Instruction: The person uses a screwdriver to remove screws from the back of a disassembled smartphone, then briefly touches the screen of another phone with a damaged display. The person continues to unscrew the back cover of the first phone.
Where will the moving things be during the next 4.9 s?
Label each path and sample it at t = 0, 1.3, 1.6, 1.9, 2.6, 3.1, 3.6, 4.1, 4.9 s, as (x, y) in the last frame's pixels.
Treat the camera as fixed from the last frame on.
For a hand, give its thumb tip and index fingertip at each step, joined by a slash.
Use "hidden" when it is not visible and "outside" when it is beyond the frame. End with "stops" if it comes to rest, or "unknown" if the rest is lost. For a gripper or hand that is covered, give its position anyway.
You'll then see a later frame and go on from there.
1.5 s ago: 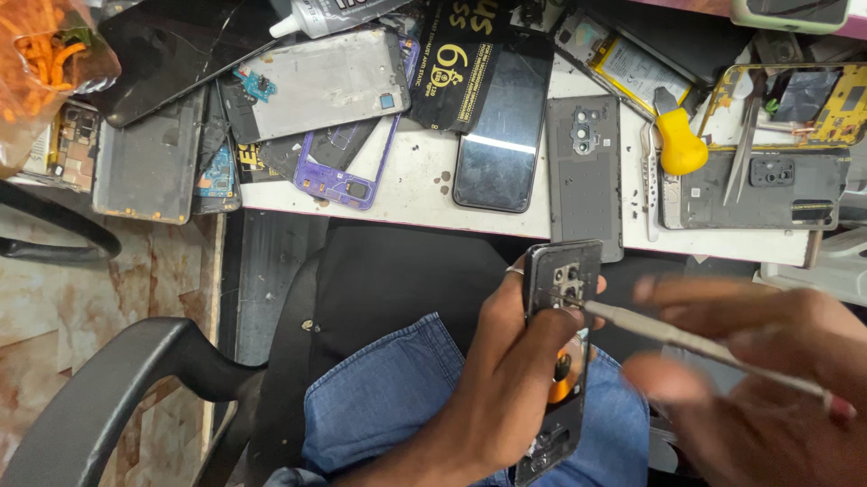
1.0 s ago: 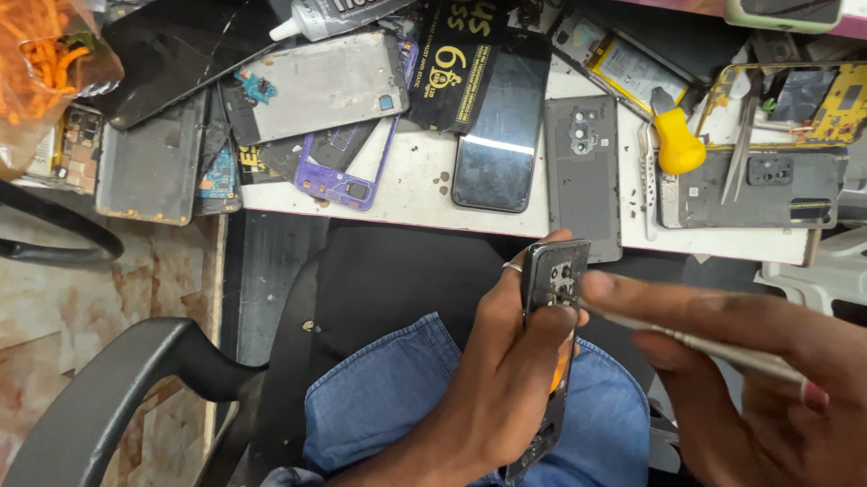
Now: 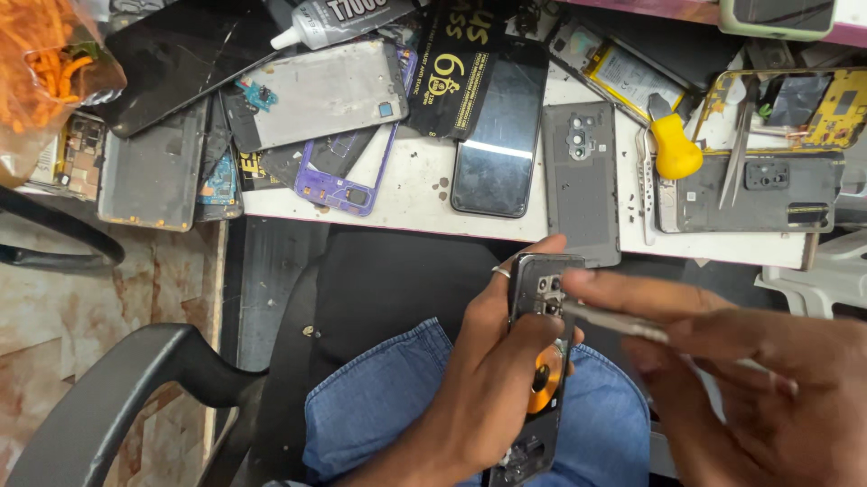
opened black smartphone with copper coil: (540, 375) (523, 360) (526, 359) (516, 368) (507, 397) (517, 394) (519, 390) (528, 380) (539, 388)
silver precision screwdriver with pink cap: (671, 338) (666, 331) (670, 338) (663, 347) (595, 399) (599, 383) (607, 368) (626, 348) (652, 355)
left hand: (545, 322)/(559, 250) (546, 310)/(559, 236) (547, 317)/(561, 238) (531, 313)/(532, 266) (497, 351)/(513, 343) (504, 354)/(513, 334) (502, 344)/(516, 325) (514, 328)/(530, 306) (525, 326)/(541, 313)
right hand: (624, 326)/(651, 296) (638, 327)/(675, 338) (628, 334)/(644, 352) (602, 330)/(706, 333) (568, 398)/(621, 382) (546, 389)/(620, 388) (537, 370)/(604, 361) (566, 339)/(662, 338) (618, 339)/(697, 324)

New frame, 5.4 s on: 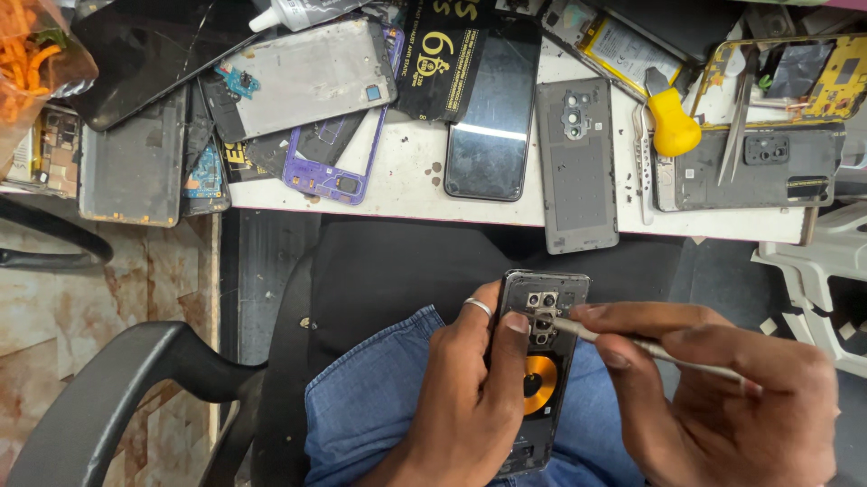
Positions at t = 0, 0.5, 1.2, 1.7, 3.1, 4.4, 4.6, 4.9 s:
opened black smartphone with copper coil: (536, 375) (531, 373) (523, 370) (523, 368) (544, 369) (527, 351) stops
silver precision screwdriver with pink cap: (650, 349) (594, 355) (612, 302) (584, 331) (747, 219) (693, 177) (679, 174) (675, 170)
left hand: (519, 315)/(537, 301) (509, 309)/(527, 299) (508, 307)/(518, 295) (504, 307)/(510, 289) (531, 307)/(552, 281) (506, 277)/(528, 257) stops
right hand: (618, 334)/(701, 317) (571, 368)/(595, 372) (576, 326)/(644, 295) (554, 353)/(569, 345) (767, 185)/(800, 191) (702, 180)/(726, 180) (688, 176)/(707, 173) (682, 173)/(702, 167)

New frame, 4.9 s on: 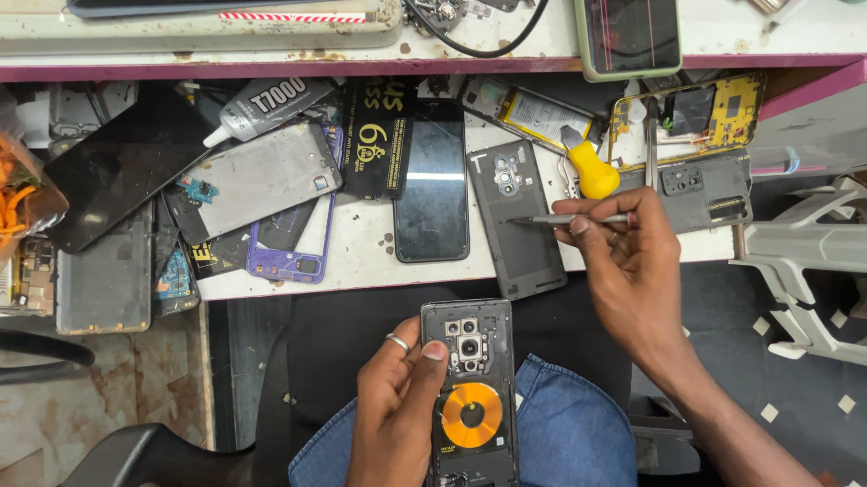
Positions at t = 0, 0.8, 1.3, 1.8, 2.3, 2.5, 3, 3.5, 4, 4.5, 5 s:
opened black smartphone with copper coil: (470, 406) (449, 405) (441, 405) (441, 405) (437, 396) (436, 396) (436, 387) (435, 383) (437, 380) (492, 383) (514, 317)
silver precision screwdriver with pink cap: (573, 219) (585, 288) (572, 297) (568, 300) (553, 336) (546, 341) (549, 340) (543, 319) (577, 312) (610, 228) (605, 208)
left hand: (441, 341)/(459, 316) (410, 332)/(440, 310) (400, 332)/(433, 310) (400, 334)/(431, 313) (401, 335)/(426, 310) (402, 337)/(425, 312) (405, 333)/(428, 310) (404, 328)/(425, 299) (406, 326)/(430, 302) (496, 325)/(494, 254) (521, 256)/(531, 213)
right hand: (579, 220)/(593, 214) (592, 280)/(616, 263) (577, 288)/(595, 269) (572, 295)/(593, 275) (553, 346)/(579, 321) (524, 387)/(569, 325) (518, 341)/(551, 317) (526, 344)/(570, 309) (572, 305)/(624, 287) (601, 209)/(638, 188) (592, 199)/(625, 172)

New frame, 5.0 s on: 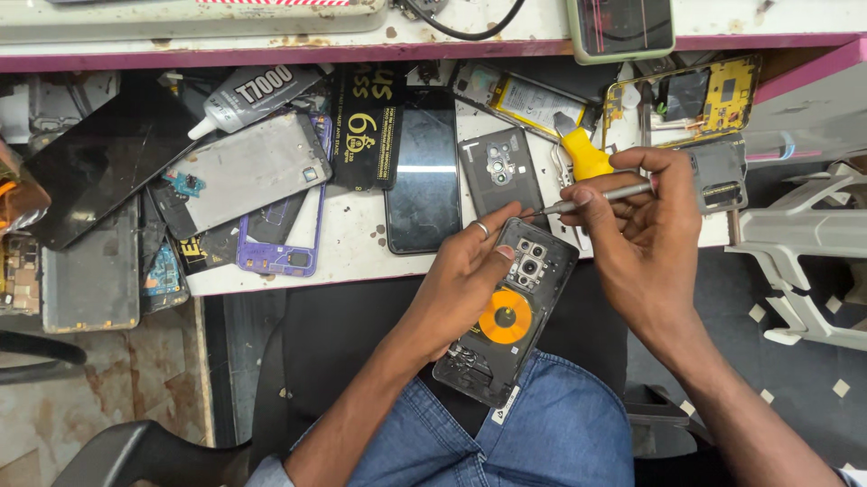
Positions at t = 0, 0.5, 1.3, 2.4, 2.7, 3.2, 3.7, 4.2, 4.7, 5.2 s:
opened black smartphone with copper coil: (505, 313) (506, 313) (444, 305) (413, 285) (407, 279) (406, 276) (406, 274) (406, 271) (413, 275) (415, 276)
silver precision screwdriver with pink cap: (596, 199) (616, 198) (611, 355) (566, 379) (548, 357) (535, 354) (554, 344) (558, 338) (606, 355) (596, 338)
left hand: (512, 250)/(522, 206) (508, 250)/(500, 197) (404, 236)/(407, 199) (358, 229)/(346, 185) (352, 223)/(337, 181) (350, 220)/(336, 178) (348, 217)/(336, 176) (342, 216)/(337, 173) (351, 215)/(347, 176) (352, 218)/(351, 180)
right hand: (583, 190)/(617, 162) (614, 186)/(650, 162) (607, 350)/(646, 320) (526, 365)/(586, 362) (521, 392)/(550, 342) (535, 360)/(525, 326) (551, 340)/(570, 286) (537, 344)/(539, 290) (681, 300)/(655, 293) (580, 325)/(632, 295)

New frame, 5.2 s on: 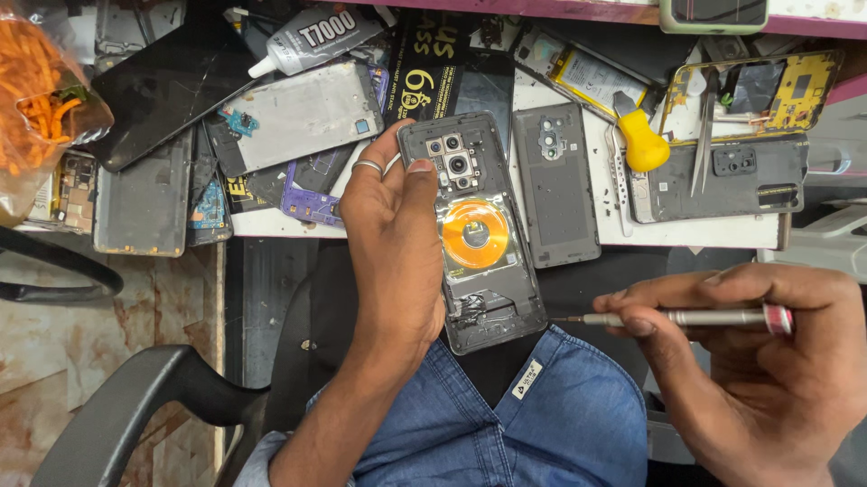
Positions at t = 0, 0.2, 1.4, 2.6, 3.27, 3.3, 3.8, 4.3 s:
opened black smartphone with copper coil: (474, 233) (475, 232) (471, 230) (466, 229) (467, 229) (467, 229) (465, 230) (480, 251)
silver precision screwdriver with pink cap: (673, 318) (667, 318) (660, 338) (629, 319) (631, 323) (632, 323) (642, 317) (692, 297)
left hand: (421, 162)/(421, 124) (422, 161)/(420, 121) (415, 161)/(413, 122) (417, 163)/(407, 119) (416, 162)/(408, 122) (416, 163)/(409, 123) (414, 161)/(407, 120) (439, 179)/(434, 139)
right hand: (654, 303)/(726, 276) (644, 304)/(719, 277) (630, 319)/(715, 307) (608, 323)/(655, 273) (608, 325)/(652, 255) (601, 325)/(656, 257) (638, 322)/(679, 264) (691, 298)/(746, 236)

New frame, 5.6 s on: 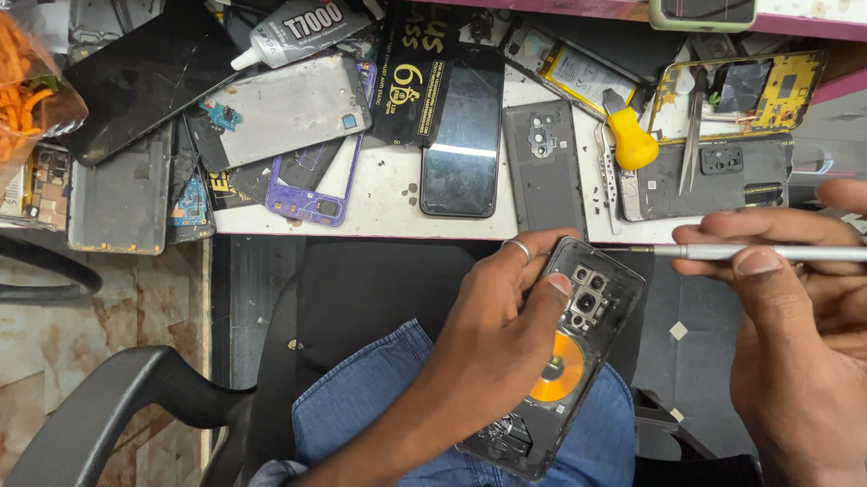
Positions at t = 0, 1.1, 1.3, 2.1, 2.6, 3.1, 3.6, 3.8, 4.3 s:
opened black smartphone with copper coil: (555, 360) (559, 362) (560, 357) (567, 331) (569, 337) (558, 347) (528, 343) (533, 342) (538, 345)
silver precision screwdriver with pink cap: (738, 252) (743, 251) (748, 256) (714, 297) (700, 278) (735, 288) (738, 250) (678, 292) (661, 314)
left hand: (562, 283)/(579, 246) (571, 279)/(589, 245) (575, 275)/(590, 241) (566, 280)/(576, 240) (564, 283)/(576, 249) (553, 279)/(565, 242) (526, 288)/(533, 234) (532, 288)/(548, 244) (538, 289)/(559, 258)
right hand: (757, 245)/(818, 180) (741, 248)/(808, 195) (739, 257)/(807, 210) (665, 278)/(691, 256) (659, 288)/(707, 262) (699, 274)/(778, 259) (743, 239)/(794, 233) (679, 279)/(730, 266) (645, 308)/(705, 304)

